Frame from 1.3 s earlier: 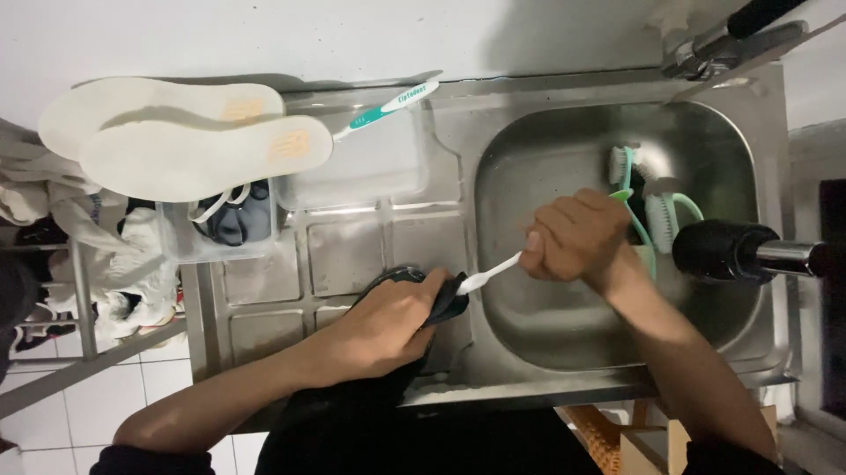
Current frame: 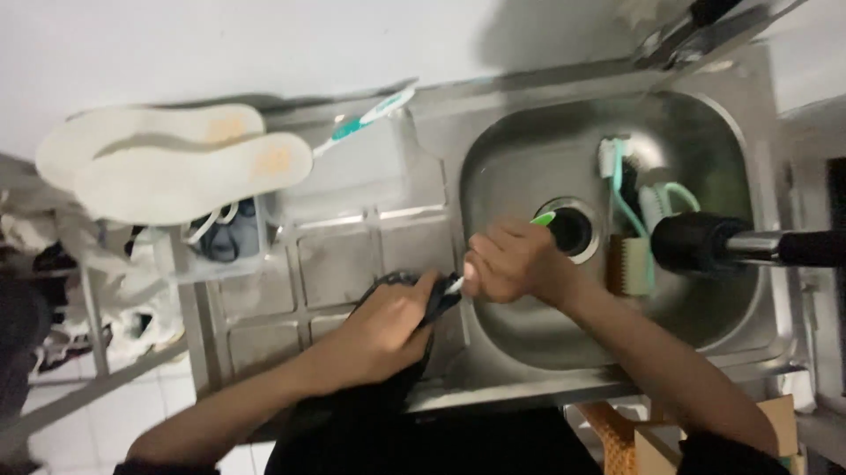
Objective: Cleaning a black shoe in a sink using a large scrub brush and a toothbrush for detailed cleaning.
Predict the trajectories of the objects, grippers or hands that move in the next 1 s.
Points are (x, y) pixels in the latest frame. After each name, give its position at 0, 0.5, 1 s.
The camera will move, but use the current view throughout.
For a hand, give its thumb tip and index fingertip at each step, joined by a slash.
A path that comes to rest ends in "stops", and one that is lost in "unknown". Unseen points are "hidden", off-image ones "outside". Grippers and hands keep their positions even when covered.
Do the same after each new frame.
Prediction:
black shoe: (364, 372) (350, 392) (349, 365)
white and lime green toothbrush: (486, 261) (508, 252) (527, 213)
left hand: (431, 317)/(439, 265) (433, 322)/(445, 290) (421, 280)/(425, 249)
right hand: (473, 266)/(497, 264) (558, 207)/(531, 214) (604, 184)/(583, 177)

